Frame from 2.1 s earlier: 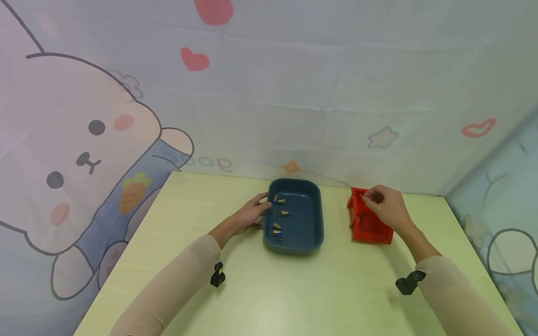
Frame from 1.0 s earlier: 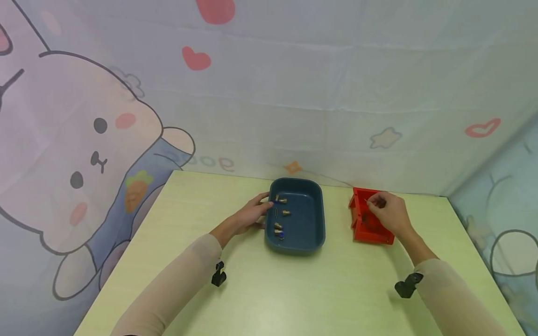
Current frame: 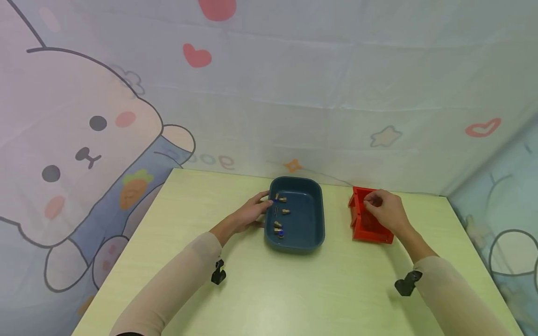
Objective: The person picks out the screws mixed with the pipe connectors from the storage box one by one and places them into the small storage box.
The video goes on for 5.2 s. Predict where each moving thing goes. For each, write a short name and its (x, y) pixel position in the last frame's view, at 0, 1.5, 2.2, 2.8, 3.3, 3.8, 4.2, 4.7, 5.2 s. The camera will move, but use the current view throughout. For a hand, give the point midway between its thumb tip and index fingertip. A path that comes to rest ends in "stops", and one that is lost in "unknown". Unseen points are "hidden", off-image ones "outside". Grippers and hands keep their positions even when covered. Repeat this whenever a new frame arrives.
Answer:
right hand: (358, 200) (323, 194) (304, 194) (292, 195) (286, 194) (282, 194) (281, 196) (278, 198) (278, 201)

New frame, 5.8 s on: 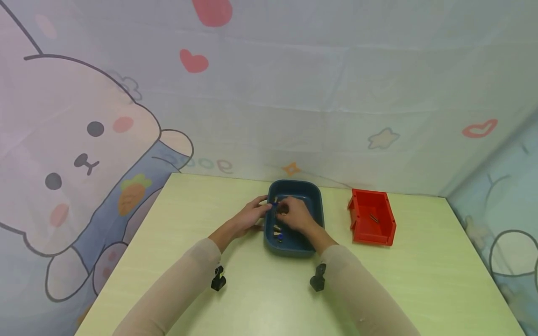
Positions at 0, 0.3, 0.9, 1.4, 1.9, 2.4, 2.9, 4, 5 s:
small dark metal screw: hidden hidden hidden hidden hidden hidden hidden (286, 208) (299, 205)
right hand: (275, 209) (274, 211) (274, 212) (274, 212) (273, 211) (273, 211) (273, 209) (285, 205) (297, 204)

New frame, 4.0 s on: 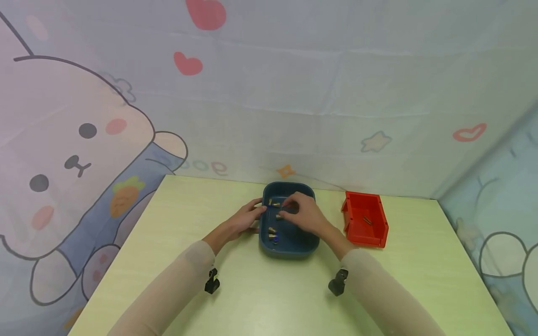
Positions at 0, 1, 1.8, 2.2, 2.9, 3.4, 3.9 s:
small dark metal screw: (280, 210) (293, 207) (318, 207) (325, 204) (340, 202) (346, 203) (354, 203)
right hand: (279, 207) (291, 206) (313, 204) (320, 202) (334, 201) (341, 201) (349, 200)

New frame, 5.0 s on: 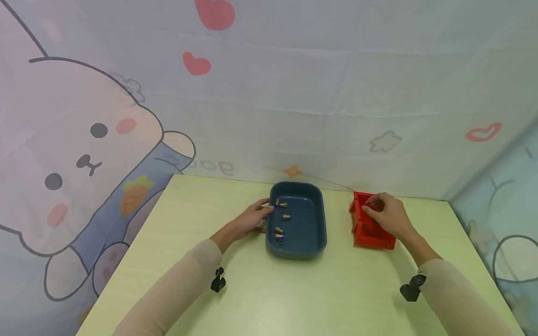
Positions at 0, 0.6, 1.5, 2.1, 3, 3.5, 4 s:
right hand: (358, 204) (357, 205) (357, 204) (346, 197) (319, 194) (312, 193) (300, 197)

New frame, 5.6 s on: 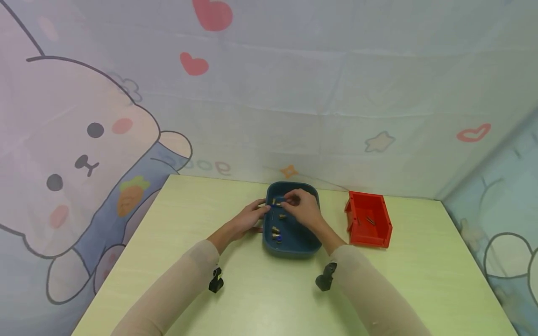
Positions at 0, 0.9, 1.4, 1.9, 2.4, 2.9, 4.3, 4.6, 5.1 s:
right hand: (281, 199) (276, 204) (272, 208) (271, 211) (271, 212) (271, 213) (273, 213) (276, 212) (284, 209)

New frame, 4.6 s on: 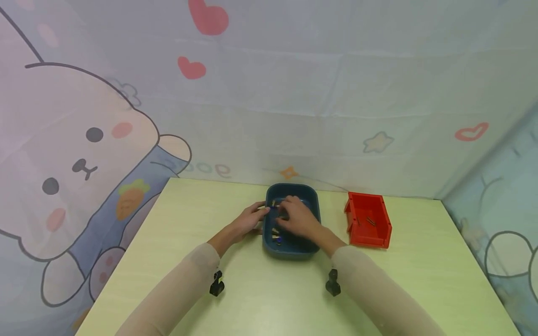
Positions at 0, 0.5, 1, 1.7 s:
small dark metal screw: hidden (285, 213) (287, 212) (302, 207)
right hand: (276, 214) (283, 211) (285, 210) (298, 206)

